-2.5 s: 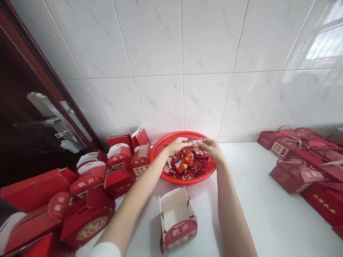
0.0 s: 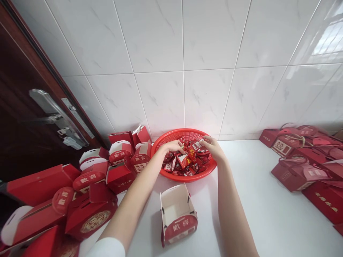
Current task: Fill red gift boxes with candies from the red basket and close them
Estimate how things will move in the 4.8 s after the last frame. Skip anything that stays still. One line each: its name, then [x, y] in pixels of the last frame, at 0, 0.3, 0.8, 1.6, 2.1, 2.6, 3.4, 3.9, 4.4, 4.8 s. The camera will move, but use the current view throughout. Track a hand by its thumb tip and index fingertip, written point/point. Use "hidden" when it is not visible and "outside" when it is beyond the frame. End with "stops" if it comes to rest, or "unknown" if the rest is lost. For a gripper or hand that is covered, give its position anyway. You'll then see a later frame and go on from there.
red candy packet with white label: [197, 145] [197, 147] [197, 149] [198, 144] [199, 143] [199, 142] [204, 137] [200, 143] [205, 142] [204, 142]
left hand: [188, 151]/[183, 149] [190, 143]/[188, 144] [193, 141]/[189, 145] [196, 144]/[190, 143] [198, 143]/[192, 142] [197, 144]/[192, 144] [195, 140]/[192, 138] [196, 141]/[193, 139] [187, 151]/[183, 153] [187, 155]/[182, 155]

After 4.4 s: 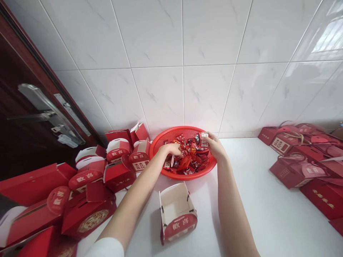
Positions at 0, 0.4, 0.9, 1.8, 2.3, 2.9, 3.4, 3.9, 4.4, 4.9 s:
black and red wrapped candy: hidden hidden hidden hidden hidden hidden hidden [187, 137] [194, 139] [198, 138]
left hand: [186, 150]/[182, 152] [186, 153]/[181, 153] [180, 165]/[182, 159] [180, 145]/[181, 145] [174, 169]/[176, 163] [185, 153]/[182, 154] [184, 158]/[179, 157] [194, 138]/[189, 141] [195, 144]/[195, 142] [183, 139]/[187, 139]

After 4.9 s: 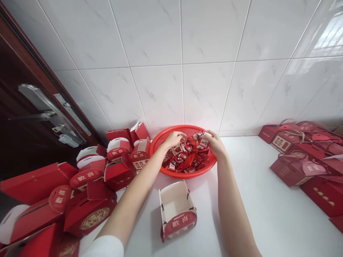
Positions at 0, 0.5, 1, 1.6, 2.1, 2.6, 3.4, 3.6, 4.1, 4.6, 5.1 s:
black and red wrapped candy: [198, 136] [197, 136] [198, 135] [199, 134] [199, 134] [202, 131] stops
left hand: [183, 137]/[187, 138] [181, 146]/[177, 148] [178, 140]/[175, 140] [178, 142]/[175, 140] [183, 138]/[181, 137] [185, 137]/[183, 137] [186, 149]/[195, 142] [183, 143]/[191, 137] [190, 163]/[201, 157] [195, 147]/[191, 147] [194, 133]/[194, 136]
right hand: [200, 136]/[201, 134] [200, 136]/[201, 132] [202, 135]/[202, 131] [202, 134]/[203, 131] [202, 134]/[202, 131] [205, 132]/[207, 130] stops

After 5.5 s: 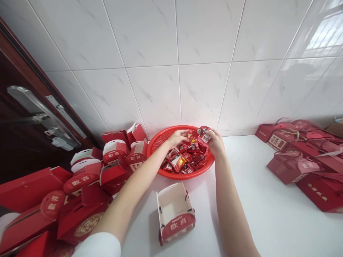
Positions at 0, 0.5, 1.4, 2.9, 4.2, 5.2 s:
red candy packet with white label: [206, 137] [206, 137] [202, 142] [202, 157] [202, 158] [208, 173]
small red wrapped candy: hidden hidden hidden hidden [183, 154] [182, 178]
black and red wrapped candy: [200, 131] [200, 132] hidden hidden hidden [196, 175]
red and gold wrapped candy: [189, 135] [190, 134] [192, 132] [170, 148] [163, 149] [160, 194]
right hand: [204, 131]/[205, 130] [204, 131]/[205, 130] [197, 135]/[197, 132] [191, 158]/[179, 141] [193, 158]/[184, 145] [202, 181]/[187, 168]

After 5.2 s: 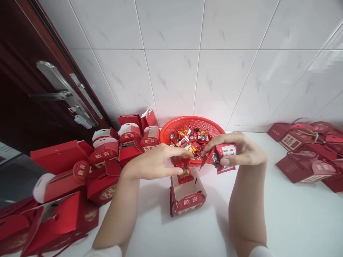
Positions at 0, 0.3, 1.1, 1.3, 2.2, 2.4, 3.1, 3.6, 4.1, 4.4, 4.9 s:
red candy packet with white label: [227, 157] [226, 157] [222, 155] [221, 152] [219, 149] [220, 150] [221, 150] [212, 148] [209, 148] [213, 145] [209, 153]
small red wrapped candy: [207, 157] [207, 157] [200, 156] [203, 151] [201, 147] [200, 147] [184, 183] [183, 190] stops
black and red wrapped candy: [215, 158] [215, 158] [211, 155] [210, 151] [208, 147] [208, 148] [208, 148] [199, 148] [193, 147] [189, 138] [187, 136]
red and gold wrapped candy: [182, 170] [183, 179] [178, 195] stops
left hand: [183, 170]/[197, 159] [185, 178]/[197, 170] [196, 164]/[202, 155] [201, 165]/[202, 159] [196, 153]/[188, 163] [193, 150]/[197, 145] [187, 177]/[194, 178] [195, 155]/[196, 142] [191, 142]/[191, 138] [184, 135]/[183, 130] [181, 134]/[181, 128]
right hand: [220, 164]/[206, 152] [219, 164]/[206, 152] [215, 161]/[202, 150] [214, 156]/[204, 144] [210, 148]/[205, 139] [211, 149]/[206, 139] [212, 151]/[207, 139] [203, 151]/[198, 141] [200, 149]/[194, 139] [203, 142]/[198, 135] [188, 150]/[189, 149]

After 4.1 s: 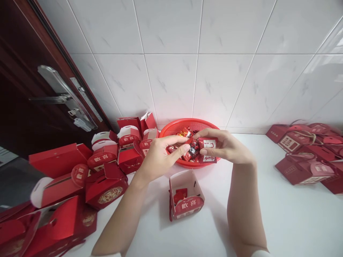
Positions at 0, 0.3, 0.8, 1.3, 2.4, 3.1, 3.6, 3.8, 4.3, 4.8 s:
red candy packet with white label: [208, 151] [212, 148] [208, 155] [209, 159] [210, 160] [210, 162] [220, 155] [214, 154] [195, 146] [190, 165]
black and red wrapped candy: [192, 150] [189, 140] [187, 139] [187, 142] [186, 149] [185, 151] [185, 189] [189, 193] [189, 193] hidden
left hand: [190, 145]/[191, 140] [183, 138]/[183, 133] [181, 137]/[181, 130] [186, 140]/[185, 137] [184, 144]/[185, 145] [188, 141]/[188, 147] [190, 177]/[190, 181] [193, 167]/[195, 168] [192, 152]/[184, 165] unknown
right hand: [199, 152]/[193, 142] [202, 144]/[197, 138] [187, 153]/[188, 151] [191, 158]/[185, 154] [189, 159]/[201, 161] [190, 159]/[203, 163] [204, 141]/[202, 147] [199, 143]/[194, 143] [190, 136]/[183, 131] [198, 135]/[194, 131]

